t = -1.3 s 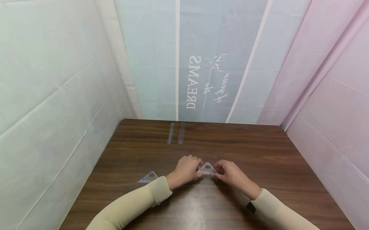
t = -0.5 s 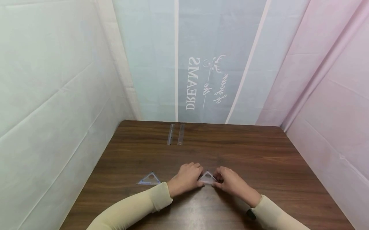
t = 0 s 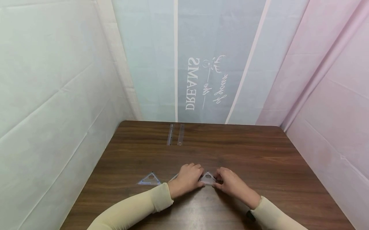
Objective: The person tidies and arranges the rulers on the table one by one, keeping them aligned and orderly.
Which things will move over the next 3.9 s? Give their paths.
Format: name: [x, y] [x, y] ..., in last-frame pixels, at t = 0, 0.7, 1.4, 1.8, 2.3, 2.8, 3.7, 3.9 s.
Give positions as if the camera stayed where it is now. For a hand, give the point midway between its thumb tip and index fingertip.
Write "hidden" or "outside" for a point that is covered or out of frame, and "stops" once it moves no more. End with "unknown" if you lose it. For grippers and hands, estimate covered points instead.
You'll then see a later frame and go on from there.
left hand: [205, 183] [205, 183] [207, 180] [204, 174] [197, 159] [190, 148] [185, 130] [184, 130]
right hand: [217, 185] [217, 186] [216, 182] [212, 178] [202, 169] [196, 162] [189, 150] [186, 149]

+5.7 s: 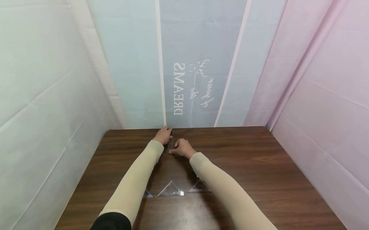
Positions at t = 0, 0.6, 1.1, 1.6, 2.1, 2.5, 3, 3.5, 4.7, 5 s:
clear straight ruler: [171, 142] [171, 143] [171, 144] [170, 140] [169, 140] [169, 141] [170, 144] [172, 143] [184, 151] [189, 154]
left hand: [174, 133] [173, 134] [172, 133] [172, 128] [170, 128] [166, 128] [165, 129] [166, 129] [182, 139] [187, 142]
right hand: [174, 153] [174, 151] [174, 152] [175, 151] [175, 152] [175, 151] [176, 148] [180, 149] [192, 159] [197, 162]

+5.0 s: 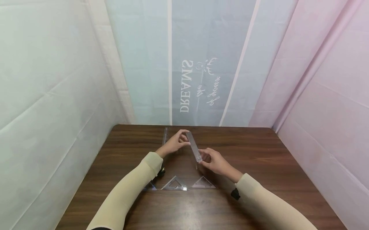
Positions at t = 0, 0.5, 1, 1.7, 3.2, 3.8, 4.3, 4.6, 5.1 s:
clear straight ruler: [194, 147] [201, 152] [207, 157] [216, 165] [218, 170] [218, 170] [218, 170] [215, 163] [215, 163]
left hand: [192, 138] [200, 143] [207, 148] [215, 156] [217, 161] [217, 161] [217, 158] [215, 156] [203, 147]
right hand: [201, 158] [208, 164] [214, 171] [222, 180] [224, 184] [224, 183] [225, 183] [222, 174] [208, 167]

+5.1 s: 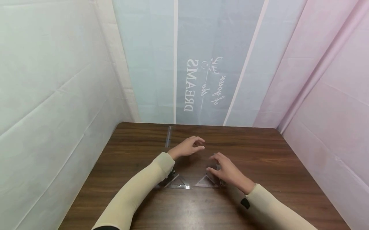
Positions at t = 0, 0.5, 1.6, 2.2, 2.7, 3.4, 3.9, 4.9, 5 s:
left hand: [207, 146] [192, 134] [170, 128] stops
right hand: [211, 166] [193, 156] [178, 142] [174, 142] [173, 144] [172, 145] stops

